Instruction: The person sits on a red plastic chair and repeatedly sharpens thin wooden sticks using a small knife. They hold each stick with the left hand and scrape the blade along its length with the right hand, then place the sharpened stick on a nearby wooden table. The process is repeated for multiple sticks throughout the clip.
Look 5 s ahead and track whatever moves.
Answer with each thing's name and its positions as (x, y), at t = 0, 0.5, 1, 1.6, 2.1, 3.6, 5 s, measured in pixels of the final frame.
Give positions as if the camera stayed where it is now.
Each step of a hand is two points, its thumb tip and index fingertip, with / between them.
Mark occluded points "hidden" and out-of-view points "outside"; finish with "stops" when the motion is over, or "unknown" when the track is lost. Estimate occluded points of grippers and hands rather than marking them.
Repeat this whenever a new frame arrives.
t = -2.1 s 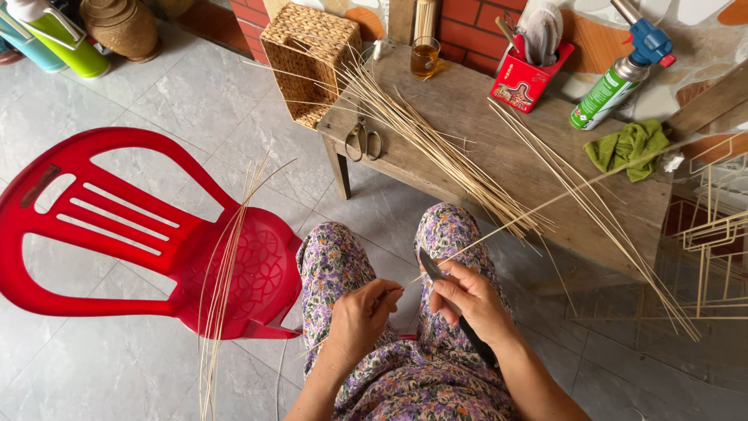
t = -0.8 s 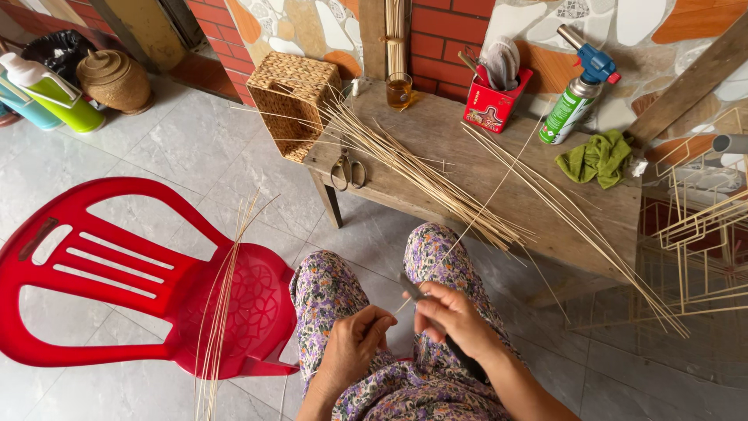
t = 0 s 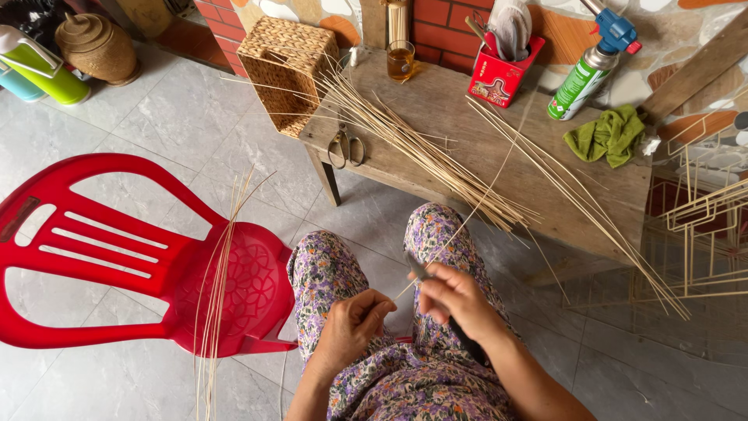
small knife with black and red handle: (444, 308) (508, 279) (442, 299) (592, 190) (531, 185) (623, 164) (418, 310)
thin wooden stick: (470, 216) (479, 247) (420, 293) (563, 181) hidden hidden hidden
thin wooden stick: hidden hidden hidden hidden hidden (570, 170) (459, 191)
left hand: (388, 304)/(391, 310) (361, 308)/(367, 313) (412, 306)/(419, 310) (367, 254)/(374, 250) (369, 255)/(376, 251) (397, 257)/(404, 251) (369, 307)/(377, 300)
right hand: (425, 284)/(412, 282) (504, 249)/(495, 236) (420, 282)/(415, 280) (569, 194)/(569, 196) (519, 188)/(521, 185) (601, 130)/(606, 129) (398, 292)/(383, 283)

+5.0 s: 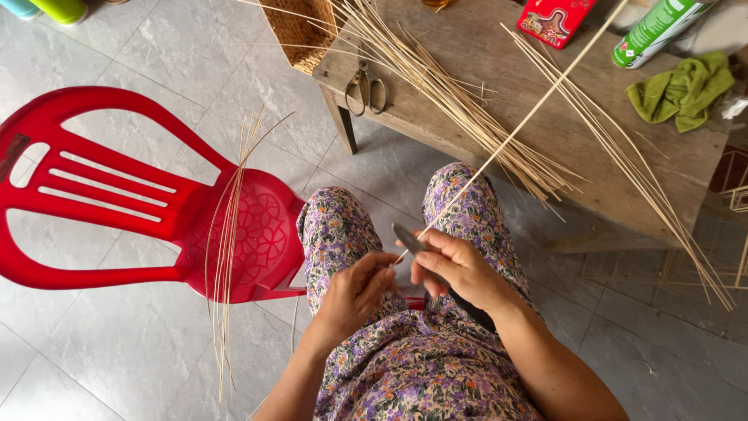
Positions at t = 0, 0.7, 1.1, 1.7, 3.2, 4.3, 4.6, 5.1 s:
small knife with black and red handle: (442, 277) (508, 242) (553, 231) (458, 270) (477, 261) (459, 264) (452, 272) (507, 235)
thin wooden stick: (505, 143) (416, 257) (404, 269) (414, 241) (405, 232) (469, 185) (464, 191) (476, 205)
left hand: (388, 271)/(396, 263) (369, 288)/(379, 287) (357, 293)/(367, 292) (380, 279)/(392, 286) (369, 270)/(379, 274) (396, 264)/(404, 263) (393, 264)/(399, 262) (386, 268)/(394, 268)
right hand: (421, 256)/(404, 245) (496, 211)/(480, 198) (552, 194)/(540, 177) (440, 260)/(419, 229) (465, 244)/(447, 211) (442, 244)/(425, 234) (437, 250)/(423, 239) (498, 210)/(483, 194)

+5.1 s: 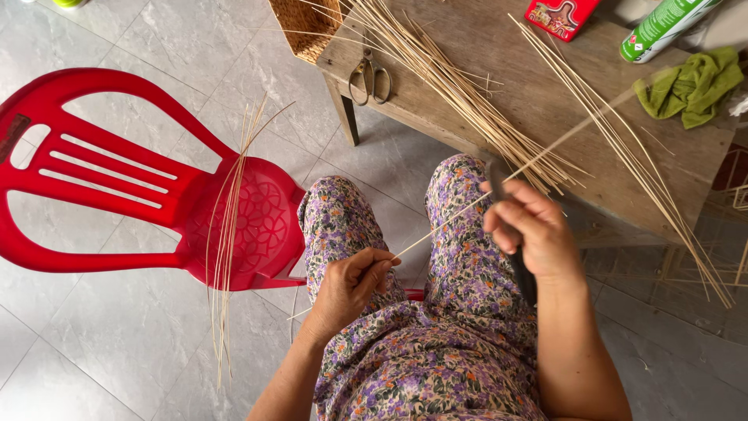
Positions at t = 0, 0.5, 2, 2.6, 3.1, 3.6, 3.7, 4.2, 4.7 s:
small knife with black and red handle: (511, 230) (456, 252) (499, 240) (476, 255) (498, 203) (472, 224) (479, 214) (469, 224) (475, 221)
thin wooden stick: (479, 200) (516, 166) (489, 188) (481, 193) (466, 192) (474, 184) (471, 186) (468, 183) (476, 187)
left hand: (387, 263)/(395, 264) (410, 248)/(415, 242) (395, 255)/(403, 252) (410, 250)/(415, 237) stops
right hand: (502, 205)/(486, 189) (443, 242)/(428, 220) (486, 212)/(472, 194) (457, 237)/(441, 219) (494, 201)/(480, 180) (476, 222)/(459, 201) (477, 213)/(459, 194) (466, 218)/(448, 201) (477, 215)/(463, 192)

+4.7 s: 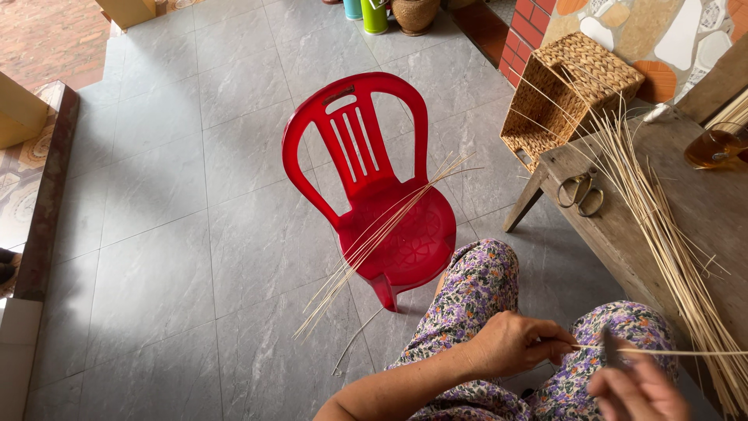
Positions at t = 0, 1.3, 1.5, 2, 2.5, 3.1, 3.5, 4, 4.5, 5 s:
small knife with black and red handle: (617, 384) (606, 382) (666, 383) (607, 380) outside (654, 411) outside outside (614, 407) outside
thin wooden stick: (657, 352) (660, 343) (661, 354) (654, 341) (739, 328) outside outside outside outside (677, 307)
left hand: (566, 352)/(572, 345) (565, 354)/(575, 346) (567, 353)/(569, 351) (558, 351)/(570, 345) (553, 352)/(561, 357) (542, 351)/(546, 365) (538, 354)/(542, 370) (521, 357)/(518, 372) (557, 367)/(566, 361) (520, 331)/(528, 338)
right hand: (625, 379)/(620, 348) (608, 376)/(599, 350) (658, 380)/(652, 349) (604, 373)/(595, 347) (650, 386)/(651, 347) (654, 377)/(646, 349) (687, 395)/(683, 359) (682, 396)/(676, 362) (610, 373)/(604, 345) outside

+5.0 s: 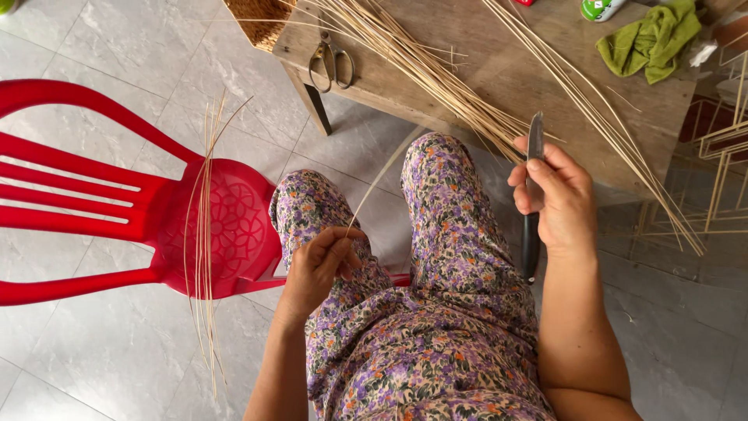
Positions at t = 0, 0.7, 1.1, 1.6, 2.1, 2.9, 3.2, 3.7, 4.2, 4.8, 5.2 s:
small knife with black and red handle: (533, 196) (471, 206) (474, 197) (514, 178) (460, 210) (672, 159) (635, 140) (576, 111) (520, 83) (559, 100) (626, 88)
thin wooden stick: (430, 120) (463, 113) (498, 126) (487, 123) (440, 96) (604, 116) hidden hidden hidden hidden hidden
thin curved wooden stick: hidden hidden hidden hidden hidden hidden hidden (452, 88) (471, 67) (500, 61) (537, 24)
left hand: (347, 241)/(360, 237) (397, 248)/(412, 250) (402, 259)/(418, 265) (394, 260)/(409, 267) (411, 229)/(427, 231) (374, 190)/(383, 187) (375, 189)/(383, 185) (372, 190)/(381, 186) stops
right hand: (526, 163)/(515, 145) (457, 182)/(445, 161) (458, 189)/(450, 179) (498, 158)/(493, 159) (428, 191)/(418, 187) (613, 110)/(626, 106) (476, 99)/(486, 102) (458, 84)/(463, 87) (492, 77)/(497, 79) (530, 77)/(532, 78) (604, 50)/(606, 49)

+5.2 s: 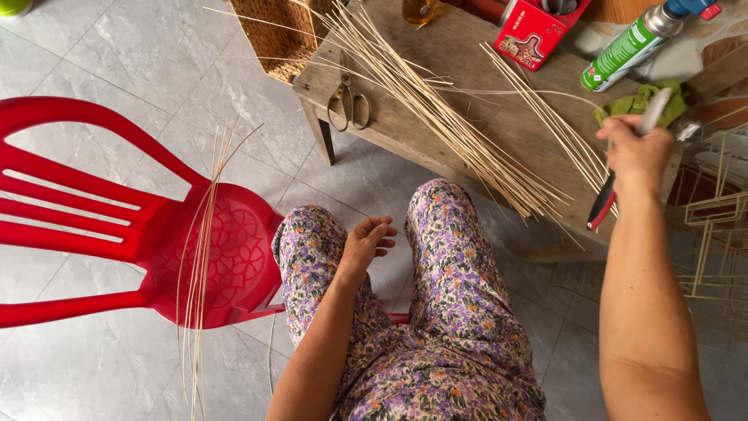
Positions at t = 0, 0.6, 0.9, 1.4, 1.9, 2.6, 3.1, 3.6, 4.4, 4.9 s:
small knife with black and red handle: (628, 158) (718, 177) (738, 196) (510, 257) (470, 277) (457, 288) (441, 247) (481, 242) (435, 290) (486, 260)
thin curved wooden stick: (549, 94) (626, 56) (574, 127) (484, 251) (394, 203) (323, 193) (463, 189) (497, 190) (468, 197) (414, 274)
left hand: (383, 225)/(390, 221) (380, 226)/(387, 222) (380, 226)/(387, 222) (424, 240)/(433, 230) (409, 228)/(418, 219) (317, 252)/(332, 251) (331, 300)/(343, 305) (291, 325)/(300, 325) (394, 291)/(403, 293) (371, 319)/(382, 332)
right hand: (609, 123)/(610, 122) (738, 128)/(738, 130) (747, 159)/(746, 160) (484, 237)/(480, 231) (440, 273)/(436, 271) (436, 267)/(414, 249) (427, 214)/(409, 214) (475, 204)/(458, 208) (410, 261)/(396, 266) (474, 225)/(458, 224)

